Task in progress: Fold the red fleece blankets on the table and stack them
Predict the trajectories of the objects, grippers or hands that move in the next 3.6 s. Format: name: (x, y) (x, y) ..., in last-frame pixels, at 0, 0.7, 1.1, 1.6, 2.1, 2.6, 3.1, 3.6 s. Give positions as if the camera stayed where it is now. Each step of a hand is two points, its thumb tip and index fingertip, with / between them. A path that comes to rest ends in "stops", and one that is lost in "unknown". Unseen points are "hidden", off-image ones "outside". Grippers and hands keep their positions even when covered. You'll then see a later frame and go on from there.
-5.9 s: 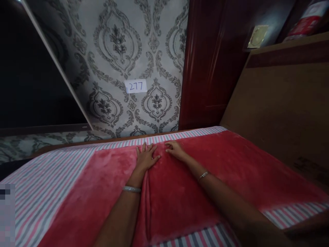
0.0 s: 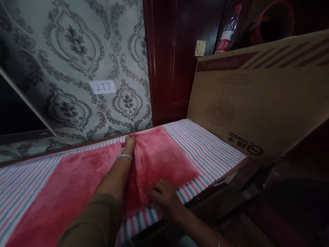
red fleece blanket: (121, 180) (125, 179) (126, 176) (127, 173) (125, 172) (129, 180) (133, 179) (129, 178)
left hand: (136, 132)/(134, 132) (159, 142)/(152, 136) (157, 144)/(150, 137) (158, 135)/(153, 129) (152, 144)/(145, 137) (144, 145)/(138, 141) (140, 147)/(135, 141) (136, 160)/(135, 152)
right hand: (151, 195)/(148, 196) (192, 176)/(194, 160) (197, 176)/(192, 161) (184, 139)/(183, 128) (160, 142)/(160, 135) (154, 141)/(154, 135) (149, 145)/(150, 139) (152, 146)/(151, 141)

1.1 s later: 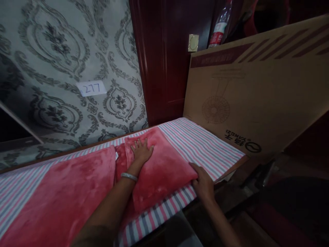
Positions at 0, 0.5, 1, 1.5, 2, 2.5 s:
red fleece blanket: (119, 182) (119, 179) (119, 177) (124, 186) (128, 184) (123, 184)
left hand: (152, 146)/(145, 139) (153, 136)/(147, 130) (147, 146)/(140, 139) (139, 148)/(133, 143) (135, 149)/(129, 144) (129, 165)/(128, 155)
right hand: (194, 178)/(188, 162) (179, 139)/(178, 128) (155, 143)/(156, 136) (149, 143)/(149, 136) (144, 147)/(145, 140) (147, 148)/(146, 143)

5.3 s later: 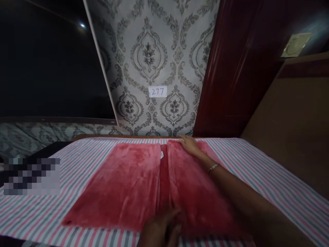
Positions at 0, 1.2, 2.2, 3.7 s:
red fleece blanket: (163, 182) (164, 182) (167, 183) (172, 183)
left hand: (179, 226)/(183, 211) (145, 225)/(153, 204) (153, 223)/(163, 210) (134, 149)/(131, 144)
right hand: (179, 139)/(178, 135) (159, 152)/(156, 151) (161, 150)/(161, 142) (145, 159)/(150, 150)

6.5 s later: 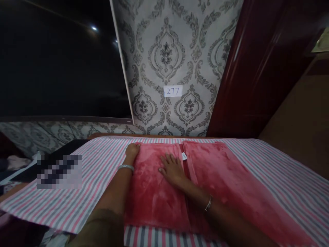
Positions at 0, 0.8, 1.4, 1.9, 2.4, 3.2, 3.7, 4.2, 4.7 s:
left hand: (139, 144)/(136, 147) (128, 166)/(122, 175) (122, 170)/(117, 170) (198, 195)/(200, 178) (213, 212)/(208, 188) (111, 191)/(104, 184) (115, 193)/(107, 182) (112, 193)/(109, 184) (116, 194)/(110, 183)
right hand: (159, 168)/(161, 157) (146, 221)/(146, 189) (157, 219)/(153, 197) (206, 203)/(202, 184) (234, 197)/(232, 180) (230, 195)/(226, 176) (185, 195)/(170, 185) (179, 189)/(174, 192) (169, 196)/(167, 174)

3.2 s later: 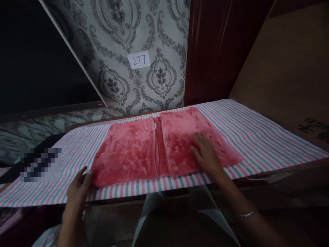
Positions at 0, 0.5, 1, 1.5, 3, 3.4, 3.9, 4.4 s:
red fleece blanket: (160, 145) (160, 144) (161, 145) (160, 145) (184, 142) (187, 140) (193, 139) (186, 139)
left hand: (91, 169)/(86, 167) (96, 170)/(89, 165) (94, 171)/(91, 166) (97, 171)/(91, 164) (190, 110)/(194, 104) (193, 104)/(197, 104) unknown
right hand: (192, 147)/(190, 135) (157, 156)/(145, 152) (153, 153)/(150, 157) (144, 160)/(141, 144) (219, 138)/(213, 125) (224, 140)/(220, 127) (224, 148)/(225, 138) (223, 146)/(221, 133)

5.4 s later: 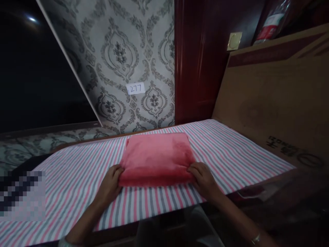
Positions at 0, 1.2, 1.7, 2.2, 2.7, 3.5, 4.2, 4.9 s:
red fleece blanket: (157, 159) (153, 160) (155, 159) (156, 162) (158, 162) (159, 165) stops
left hand: (119, 181)/(125, 172) (166, 145)/(165, 137) (167, 147)/(166, 138) (171, 150)/(170, 141) (160, 143)/(164, 143) (140, 142)/(137, 139) (149, 134)/(149, 131) (145, 140)/(147, 136)
right hand: (194, 177)/(186, 174) (185, 141)/(185, 143) (181, 140)/(180, 142) (192, 135)/(186, 134) (160, 136)/(156, 127) (172, 139)/(174, 136) (157, 133)/(153, 133) (157, 143)/(155, 141)

